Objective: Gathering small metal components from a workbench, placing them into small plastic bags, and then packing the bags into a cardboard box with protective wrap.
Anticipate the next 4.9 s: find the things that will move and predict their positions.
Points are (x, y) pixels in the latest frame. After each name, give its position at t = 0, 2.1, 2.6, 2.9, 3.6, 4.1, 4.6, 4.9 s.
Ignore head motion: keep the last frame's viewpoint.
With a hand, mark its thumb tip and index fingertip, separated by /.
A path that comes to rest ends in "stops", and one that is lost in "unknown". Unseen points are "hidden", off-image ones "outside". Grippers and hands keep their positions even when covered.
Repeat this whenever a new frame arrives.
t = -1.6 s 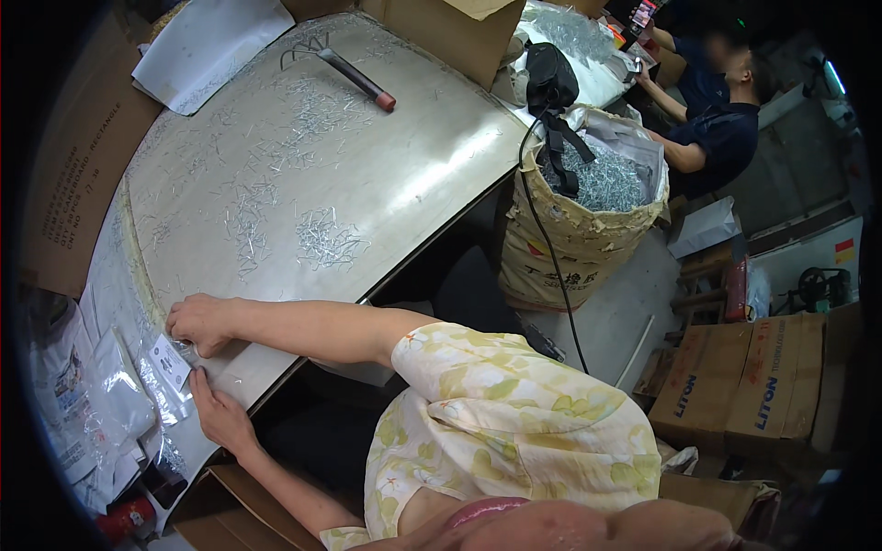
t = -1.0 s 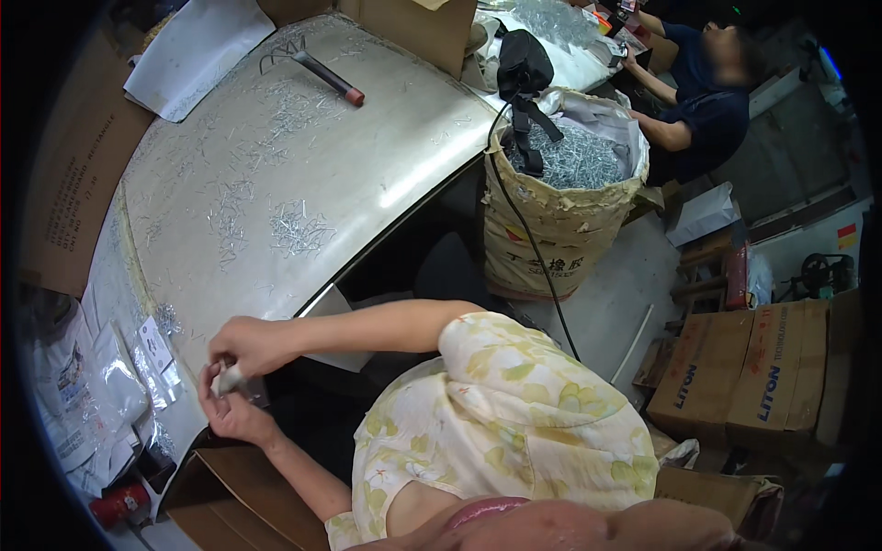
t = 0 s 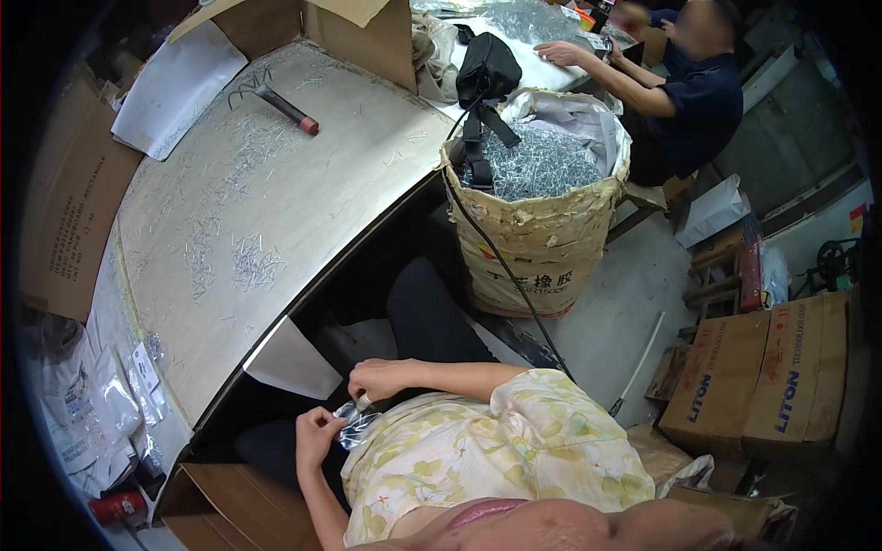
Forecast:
small clear plastic bag: (356, 424) (334, 391) (334, 392) (337, 394) (339, 385) (342, 387) (348, 387) (351, 397)
pile of small metal pins: (254, 262) (254, 262) (254, 262) (254, 262) (254, 262) (254, 262) (225, 286) (232, 296)
left hand: (342, 421)/(336, 425) (307, 389)/(302, 372) (304, 389)/(301, 372) (305, 389)/(302, 371) (302, 385)/(306, 367) (309, 386)/(314, 375) (311, 380)/(324, 367) (299, 387)/(321, 377)
right hand: (364, 405)/(358, 401) (356, 302)/(353, 312) (354, 303)/(352, 312) (356, 306)/(353, 313) (355, 307)/(349, 311) (340, 317)/(331, 320) (217, 281)/(206, 251) (229, 264)/(224, 250)

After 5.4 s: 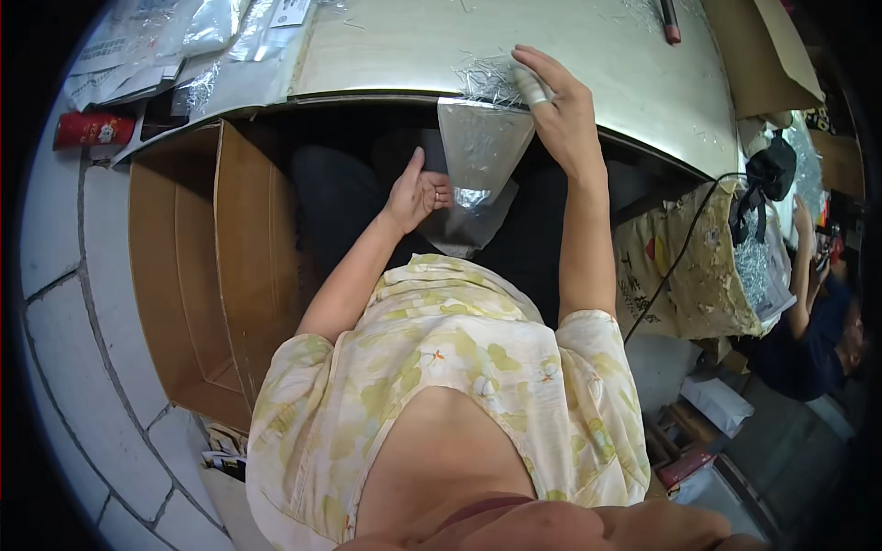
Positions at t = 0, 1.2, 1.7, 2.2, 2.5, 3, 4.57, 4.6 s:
small clear plastic bag: (470, 209) (467, 222) (463, 212) (471, 219) (472, 216) (471, 223) (607, 128) (615, 117)
pile of small metal pins: (489, 83) (469, 211) (460, 199) (474, 211) (474, 208) (472, 215) (606, 146) (617, 128)
left hand: (414, 151)/(459, 186) (463, 227)/(480, 198) (471, 214)/(475, 198) (469, 219)/(477, 202) (470, 222)/(480, 202) (460, 230)/(479, 205) (419, 192)/(441, 183) (419, 191)/(440, 182)
right hand: (521, 76)/(517, 55) (496, 206)/(479, 183) (483, 194)/(472, 176) outside (523, 38)/(516, 18) (522, 146)/(507, 123) (617, 109)/(609, 108) (630, 109)/(627, 106)

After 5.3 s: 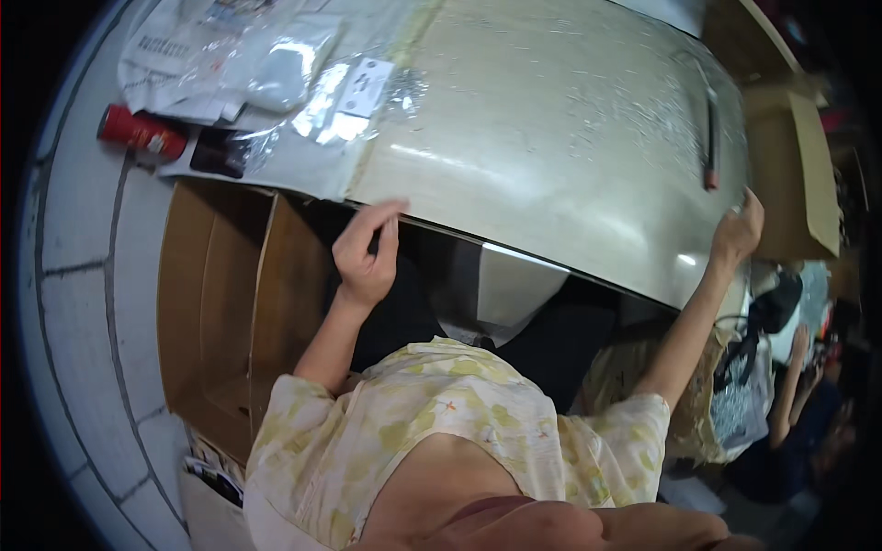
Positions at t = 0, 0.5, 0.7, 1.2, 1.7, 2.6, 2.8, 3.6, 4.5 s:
small clear plastic bag: (705, 252) (735, 241) stops
small clear plastic bag: hidden (355, 143) (360, 144) (394, 152) (406, 188) (487, 333) (486, 327) (479, 340) (483, 336)
pile of small metal pins: (704, 255) (735, 240) stops
pile of small metal pins: (637, 127) (607, 110) (608, 115) (605, 122) (590, 165) (592, 187) (592, 187) hidden (493, 327)
left hand: (394, 218)/(396, 199) (395, 194)/(374, 158) (388, 185)/(375, 154) (391, 192)/(393, 166) (392, 198)/(390, 199) (470, 318)/(466, 304) (479, 306)/(482, 281) (470, 283)/(492, 284) (492, 329)/(496, 320)
right hand: (737, 199)/(746, 189) (629, 123)/(647, 103) (624, 142)/(643, 119) (626, 149)/(641, 128) (601, 179)/(588, 140) (524, 324)/(526, 314) (617, 242)/(623, 228) (516, 209)/(524, 174) (514, 330)/(500, 307)

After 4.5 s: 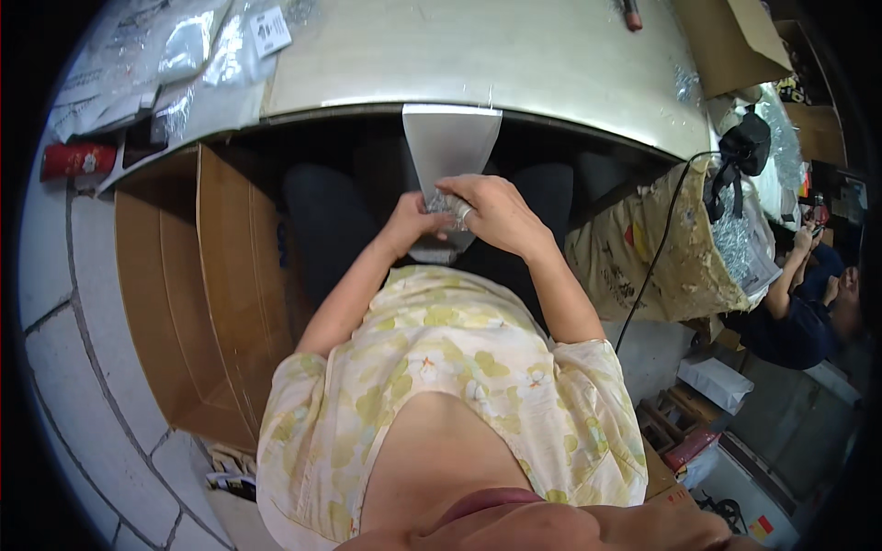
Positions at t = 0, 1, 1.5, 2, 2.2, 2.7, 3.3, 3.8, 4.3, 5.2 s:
small clear plastic bag: (441, 225) (443, 221) (444, 228) (443, 222) (447, 215) (442, 216) (447, 209) (450, 203) (467, 178) (676, 106)
pile of small metal pins: (445, 207) (445, 210) (445, 216) (446, 213) (447, 208) (448, 217) (450, 211) (451, 206) (467, 178) (676, 106)
left hand: (450, 218)/(453, 209) (447, 220)/(450, 204) (440, 229)/(448, 210) (440, 236)/(454, 202) (447, 230)/(454, 203) (437, 218)/(440, 202) (426, 226)/(430, 210) (430, 162)/(457, 177) (457, 182)/(460, 167) (332, 141)/(342, 130)
right hand: (469, 203)/(446, 182) (529, 1)/outside (463, 59)/(463, 30) (502, 173)/(477, 151) (472, 207)/(454, 187) (422, 136)/(420, 100) (429, 233)/(431, 226) (495, 159)/(489, 146) (476, 171)/(474, 163) (641, 40)/(641, 21)

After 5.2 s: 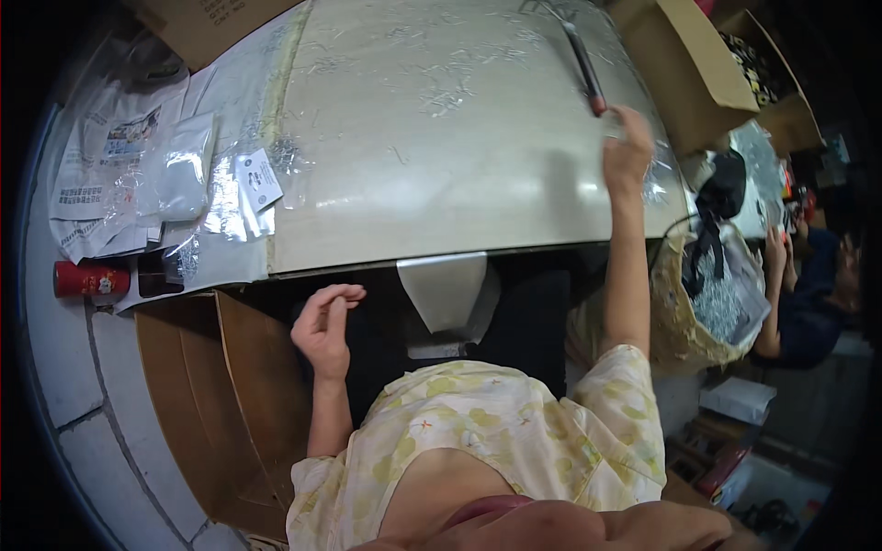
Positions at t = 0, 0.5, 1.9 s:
small clear plastic bag: (256, 209) (290, 191) (440, 356)
pile of small metal pins: (448, 83) (446, 80) (465, 166)
left hand: (342, 297)/(349, 285) (333, 258)/(301, 229) (433, 347)/(424, 343)
right hand: (611, 128)/(608, 108) (418, 62)/(423, 34) (465, 351)/(459, 347)

